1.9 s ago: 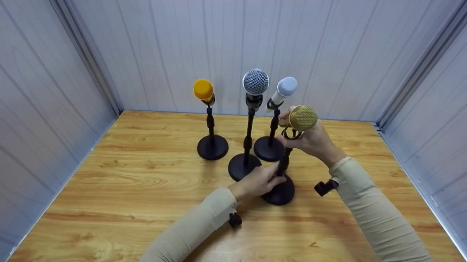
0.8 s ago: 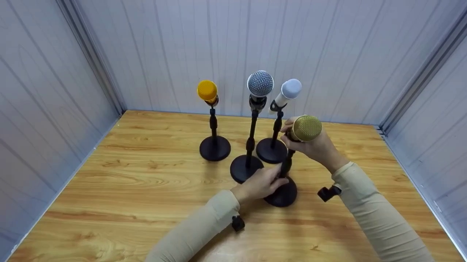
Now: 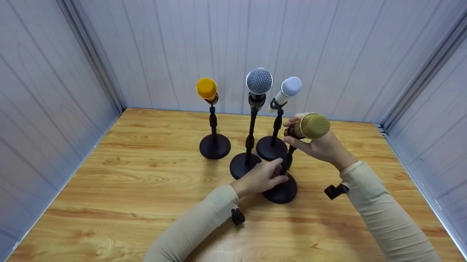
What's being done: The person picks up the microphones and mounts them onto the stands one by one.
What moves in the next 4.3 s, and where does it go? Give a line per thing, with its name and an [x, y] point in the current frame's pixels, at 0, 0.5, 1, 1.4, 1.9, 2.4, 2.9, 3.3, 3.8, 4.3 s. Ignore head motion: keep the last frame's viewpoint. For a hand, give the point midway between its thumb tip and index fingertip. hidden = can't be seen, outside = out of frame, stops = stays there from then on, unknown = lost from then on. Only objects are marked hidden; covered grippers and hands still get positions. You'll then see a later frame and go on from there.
left hand: [283, 173] [286, 166] [287, 157] [291, 153] stops
right hand: [285, 131] [294, 130] [306, 141] [295, 168] [281, 186] [284, 186] [281, 184] stops

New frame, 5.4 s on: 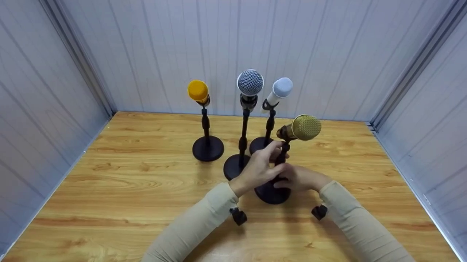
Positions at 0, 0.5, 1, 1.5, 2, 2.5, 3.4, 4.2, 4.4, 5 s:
gold microphone: [300, 129] [300, 129] [300, 129] [301, 128] [304, 118] [307, 111] stops
left hand: [287, 154] [287, 154] [285, 151] [286, 150] [288, 142] [290, 137] stops
right hand: [272, 182] [273, 182] [276, 184] [275, 184] [277, 184] [276, 184] [276, 184] [276, 164] [277, 159] [276, 159]

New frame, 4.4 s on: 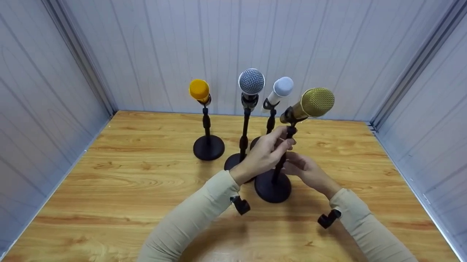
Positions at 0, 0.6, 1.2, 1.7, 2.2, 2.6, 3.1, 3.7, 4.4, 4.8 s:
left hand: [291, 137] [290, 138] [291, 138] [290, 137] [290, 137] [291, 137] [290, 137] [283, 139] [266, 183] [267, 188]
right hand: [278, 158] [276, 158] [276, 160] [275, 158] [274, 160] [274, 160] [274, 160] [276, 165] [273, 182] [272, 185]

